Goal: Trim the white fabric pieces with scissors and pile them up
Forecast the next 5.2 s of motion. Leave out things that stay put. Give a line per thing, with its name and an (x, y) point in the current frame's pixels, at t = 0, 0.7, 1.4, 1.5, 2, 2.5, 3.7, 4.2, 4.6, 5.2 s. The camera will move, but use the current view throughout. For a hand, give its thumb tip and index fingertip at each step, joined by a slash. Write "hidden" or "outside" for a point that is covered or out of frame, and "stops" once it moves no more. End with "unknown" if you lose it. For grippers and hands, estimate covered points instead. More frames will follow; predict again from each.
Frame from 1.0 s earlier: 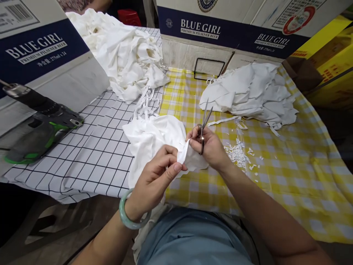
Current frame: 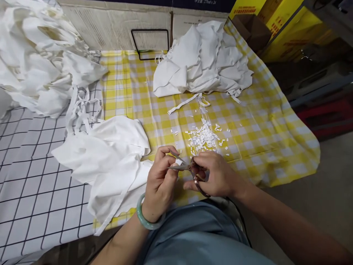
metal scissors: (191, 167) (199, 165) (178, 174) (152, 188) outside (115, 142) (126, 184) (171, 147) (164, 174) (185, 168)
white fabric piece with straps: (122, 184) (134, 178) (142, 181) (138, 185) outside (144, 23) hidden hidden hidden hidden
white fabric piece with straps: hidden hidden hidden hidden (74, 150) (74, 157) (31, 231) (33, 224) hidden (106, 184)
left hand: (176, 164)/(179, 176) (189, 161)/(194, 169) (138, 188)/(127, 182) (137, 200)/(127, 181) (141, 42)/outside (86, 151)/(83, 150) (147, 213)/(145, 219) (129, 198)/(145, 200) (131, 170)/(146, 180) (165, 165)/(172, 178)
right hand: (185, 183)/(200, 177) (192, 180)/(210, 179) (170, 193)/(170, 164) (160, 192)/(156, 184) outside (116, 158)/(120, 144) (138, 186)/(126, 191) (151, 154)/(150, 148) (146, 192)/(159, 181) (176, 188)/(193, 176)

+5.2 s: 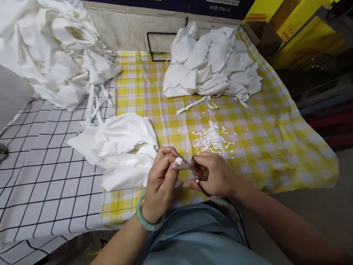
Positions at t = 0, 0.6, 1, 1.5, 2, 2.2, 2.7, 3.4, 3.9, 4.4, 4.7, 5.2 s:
metal scissors: (192, 167) (195, 165) (205, 164) (229, 148) (143, 174) (149, 164) (168, 155) (195, 162) (195, 162) (209, 161) (222, 152) (178, 149)
white fabric piece with straps: (131, 171) (142, 166) (156, 161) (149, 167) (132, 179) (132, 180) (155, 192) (151, 162) (152, 160) (160, 158) (162, 159) (156, 151)
left hand: (175, 162)/(181, 174) (183, 161)/(191, 166) (197, 157)/(203, 165) (206, 184)/(205, 194) (112, 175)/(117, 178) (117, 188)/(122, 189) (150, 167)/(160, 175) (182, 155)/(184, 168) (186, 157)/(189, 167) (202, 153)/(204, 163) (200, 161)/(196, 173) (158, 150)/(160, 147)
right hand: (182, 185)/(199, 175) (188, 180)/(204, 175) (198, 175)/(213, 177) (213, 158)/(214, 157) (135, 188)/(140, 174) (139, 170)/(139, 167) (145, 174)/(160, 165) (185, 179)/(202, 171) (187, 176)/(204, 172) (200, 170)/(217, 173) (212, 162)/(222, 165) (167, 155)/(168, 147)

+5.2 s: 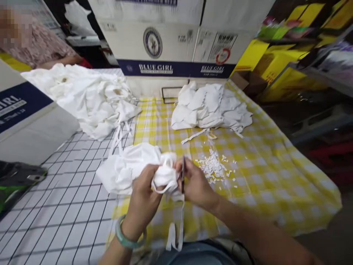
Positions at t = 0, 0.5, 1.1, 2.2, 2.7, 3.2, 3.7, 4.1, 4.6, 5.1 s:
metal scissors: (183, 174) (191, 123) (183, 154) (171, 150) (168, 156) (181, 149) (162, 191) (177, 170) (177, 172) (195, 191)
white fabric piece with straps: (165, 175) (190, 98) hidden hidden hidden hidden hidden hidden hidden hidden
white fabric piece with straps: (132, 163) (132, 163) (158, 160) (145, 185) (142, 184) (147, 169) (146, 171) (148, 171) (148, 166) (159, 168)
white fabric piece with straps: hidden (111, 172) (125, 181) stops
left hand: (168, 174)/(169, 172) (179, 172)/(184, 170) (131, 200)/(141, 193) (123, 201)/(130, 204) (101, 198)/(104, 195) (151, 195)/(144, 200) (152, 217)/(152, 212) (164, 203)/(164, 201) (167, 196)/(174, 202) (176, 183)/(184, 191)
right hand: (174, 179)/(176, 171) (186, 124)/(191, 121) (175, 161)/(179, 158) (158, 158)/(166, 153) (168, 162)/(166, 156) (172, 156)/(179, 152) (156, 201)/(159, 195) (161, 187)/(173, 181) (162, 192)/(171, 184) (188, 209)/(199, 200)

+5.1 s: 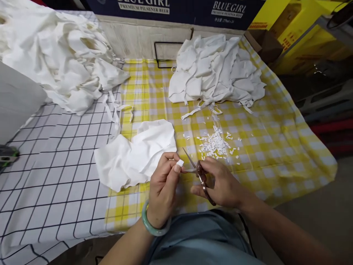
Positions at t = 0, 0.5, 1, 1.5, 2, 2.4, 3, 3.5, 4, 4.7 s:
metal scissors: (197, 172) (200, 172) (200, 170) (211, 167) (234, 158) (192, 150) (179, 154) (194, 166) (195, 167) (203, 165)
white fabric piece with straps: (154, 147) (158, 145) (158, 146) (164, 144) (170, 150) (170, 156) (170, 173) (178, 171) (174, 163) (171, 152)
left hand: (177, 165)/(186, 173) (187, 165)/(194, 175) (190, 167)/(196, 172) (203, 159)/(210, 168) (200, 206)/(198, 212) (179, 152)/(181, 156) (167, 156)/(179, 162) (174, 159)/(181, 171) (183, 163)/(188, 176) (195, 159)/(200, 170)
right hand: (189, 190)/(202, 181) (194, 189)/(208, 183) (192, 187)/(209, 183) (203, 179)/(220, 182) (219, 168)/(222, 165) (183, 158)/(187, 149) (160, 169)/(168, 162) (183, 186)/(201, 175) (184, 188)/(204, 178) (196, 179)/(214, 180)

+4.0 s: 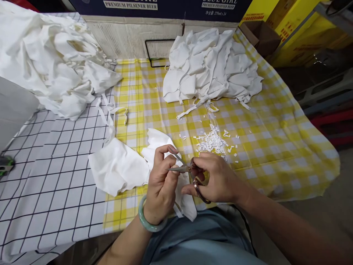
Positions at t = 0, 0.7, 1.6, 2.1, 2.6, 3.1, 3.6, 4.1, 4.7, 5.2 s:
metal scissors: (190, 169) (199, 166) (186, 117) (181, 132) (155, 129) (143, 142) (177, 163) (142, 154) (126, 146) (171, 170)
white fabric piece with straps: (168, 166) (165, 154) (168, 127) (189, 46) hidden hidden hidden hidden hidden hidden
white fabric piece with straps: (116, 167) (116, 167) (116, 167) (125, 168) (117, 172) (114, 186) (104, 176) (124, 186) (134, 188) (141, 175)
left hand: (176, 166)/(183, 178) (189, 161)/(195, 171) (166, 118)/(167, 111) (114, 147)/(115, 138) (120, 161)/(119, 156) (104, 165)/(117, 151) (139, 167)/(155, 164) (130, 191)/(139, 195) (111, 184)/(129, 186) (147, 170)/(159, 180)
right hand: (180, 191)/(200, 180) (192, 181)/(210, 181) (169, 118)/(174, 110) (179, 135)/(181, 131) (134, 151)/(146, 136) (131, 160)/(143, 144) (151, 187)/(161, 178) (127, 172)/(142, 161) (109, 172)/(126, 153) (164, 193)/(181, 179)

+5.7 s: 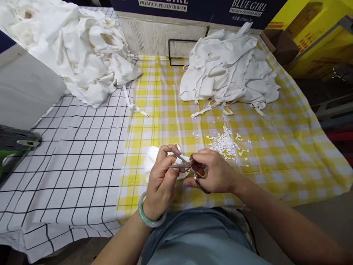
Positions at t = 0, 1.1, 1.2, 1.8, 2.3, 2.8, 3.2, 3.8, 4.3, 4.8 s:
metal scissors: (190, 165) (231, 154) (245, 141) (169, 137) (195, 152) (175, 134) (166, 125) (187, 145) (189, 152) (208, 164)
white fabric piece with straps: (160, 162) (179, 162) (190, 162) (160, 156) (140, 158) (151, 161) (152, 158) (168, 161) (163, 165) (172, 163)
left hand: (175, 163)/(184, 172) (218, 151)/(219, 165) (199, 143)/(199, 158) (160, 160)/(161, 159) (153, 154)/(165, 149) (149, 165)/(153, 163) (146, 163)/(152, 163) (164, 155)/(169, 163) (175, 150)/(182, 159) (196, 155)/(204, 166)
right hand: (183, 181)/(200, 173) (222, 158)/(234, 164) (229, 148)/(233, 149) (176, 144)/(177, 141) (165, 192)/(184, 174) (156, 154)/(167, 144) (159, 144)/(162, 136) (175, 158)/(183, 150) (177, 169)/(182, 160) (202, 181)/(217, 175)

